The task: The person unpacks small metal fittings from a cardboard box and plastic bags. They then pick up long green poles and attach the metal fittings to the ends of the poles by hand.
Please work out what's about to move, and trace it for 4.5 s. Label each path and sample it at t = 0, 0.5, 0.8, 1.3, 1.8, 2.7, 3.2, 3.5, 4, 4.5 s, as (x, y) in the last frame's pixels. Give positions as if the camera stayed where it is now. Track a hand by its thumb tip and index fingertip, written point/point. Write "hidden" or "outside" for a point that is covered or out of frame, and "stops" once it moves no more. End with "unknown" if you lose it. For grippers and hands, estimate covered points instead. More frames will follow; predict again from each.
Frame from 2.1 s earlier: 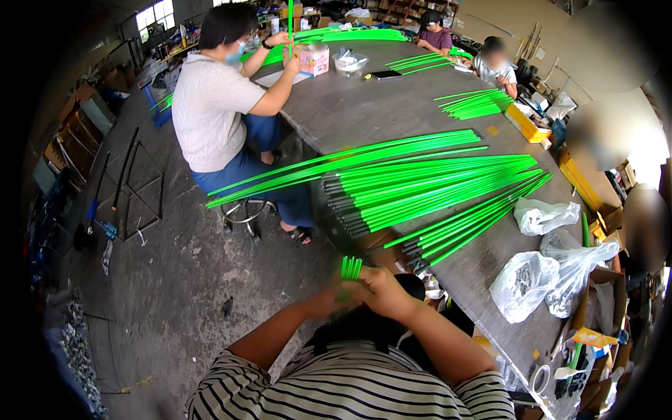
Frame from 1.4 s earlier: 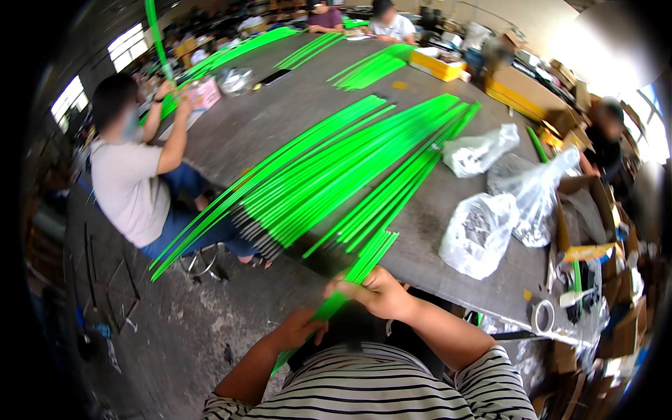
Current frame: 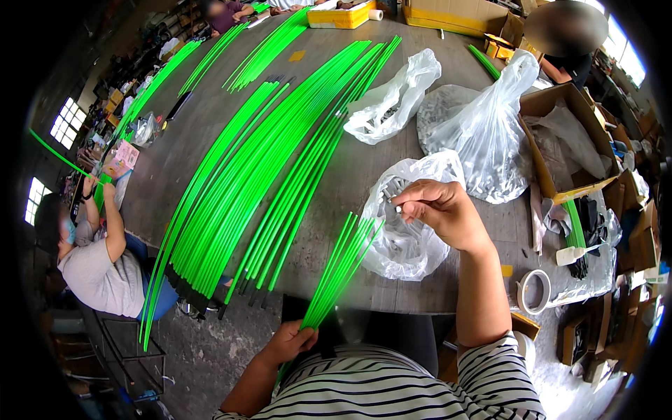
small metal fitting: (399, 209) (389, 224) hidden hidden hidden hidden hidden hidden hidden hidden
small metal fitting: hidden hidden hidden hidden (402, 200) (393, 216) hidden hidden hidden hidden
right hand: (403, 208)/(396, 204) (394, 232)/(388, 218) (400, 238)/(397, 231) (417, 206)/(419, 204) (408, 205)/(403, 198) (400, 220)/(397, 209) (425, 208)/(424, 205) (420, 201)/(418, 194) (414, 201)/(417, 197) (406, 207)/(404, 203)

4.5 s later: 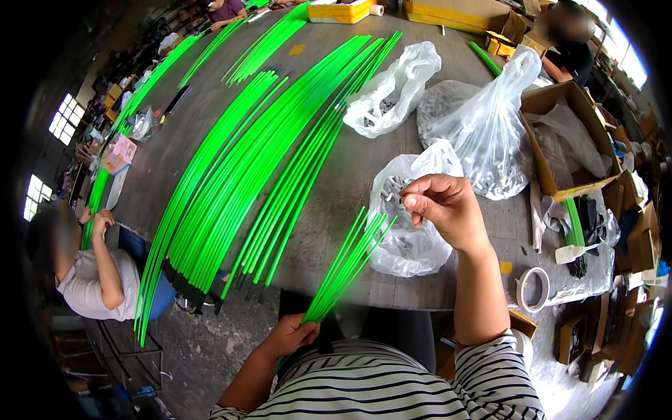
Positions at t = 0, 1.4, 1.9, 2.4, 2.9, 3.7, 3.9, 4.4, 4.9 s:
small metal fitting: (403, 197) (389, 197) (405, 186) (404, 190) (394, 205) hidden hidden hidden hidden
left hand: (314, 323)/(316, 333) (316, 325)/(320, 332) (316, 322)/(319, 331) (318, 323)/(323, 329) (317, 323)/(321, 331) (313, 323)/(315, 334) (315, 322)/(317, 332) (316, 323)/(321, 331) (317, 323)/(331, 320)
right hand: (406, 201)/(404, 196) (408, 199)/(393, 193) (412, 184)/(402, 182) (409, 186)/(403, 182) (399, 205)/(399, 201) (433, 199)/(435, 194) (430, 204)/(433, 195) (399, 214)/(397, 199) (398, 213)/(400, 201)

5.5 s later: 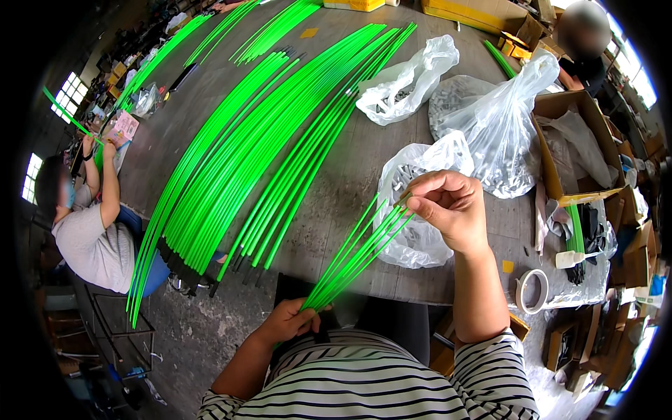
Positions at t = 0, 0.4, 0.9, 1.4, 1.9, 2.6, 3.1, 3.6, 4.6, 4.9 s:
right hand: (410, 205)/(414, 195) (408, 203)/(405, 196) (431, 192)/(430, 185) (412, 185)/(415, 177) (419, 194)/(416, 185) (411, 210)/(409, 205) (418, 185)/(422, 181) (411, 179)/(407, 172) (416, 182)/(417, 177) (414, 186)/(416, 184)

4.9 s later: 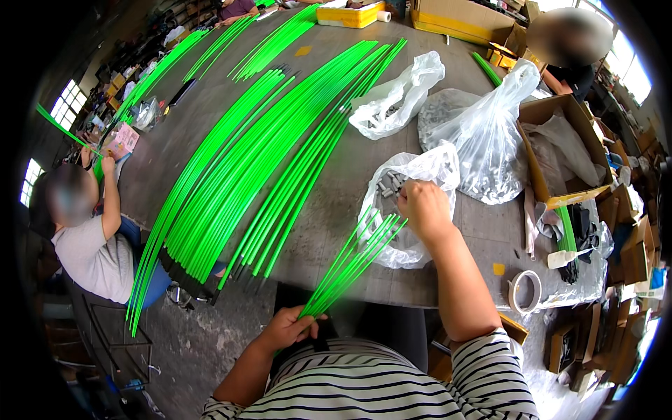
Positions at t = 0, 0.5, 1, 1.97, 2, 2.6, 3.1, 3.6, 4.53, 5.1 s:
bunch of long green poles: (338, 273) (348, 276) (350, 277) (159, 382) (164, 380) (158, 375) (168, 363) (171, 331) (226, 269) (277, 160)
left hand: (312, 317)/(323, 318) (317, 320)/(329, 320) (317, 320)/(330, 321) (259, 334)/(267, 331) (259, 332)/(268, 329) (221, 336)/(220, 321) (227, 332)/(220, 303) (244, 325)/(252, 319) (245, 366)/(238, 364) (283, 224)/(269, 235)
right hand: (405, 197)/(407, 195) (403, 207)/(395, 200) (399, 214)/(392, 208) (176, 351)/(173, 348) (180, 352)/(177, 348) (188, 339)/(184, 335) (197, 333)/(196, 335) (128, 275)/(142, 274) (414, 53)/(399, 67) (300, 234)/(303, 229)

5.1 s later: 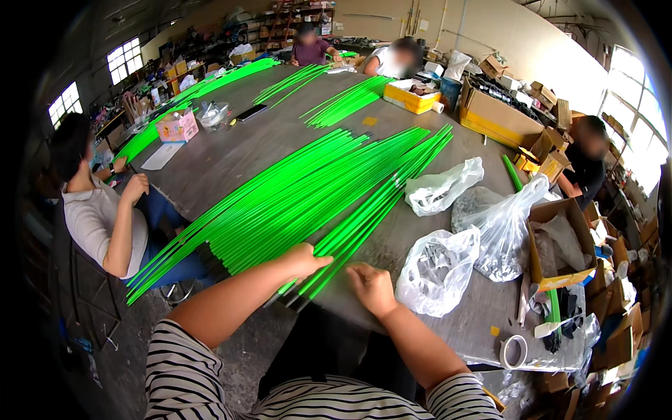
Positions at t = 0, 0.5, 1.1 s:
left hand: (332, 261)/(314, 267) (330, 257)/(314, 253) (305, 243)/(298, 229)

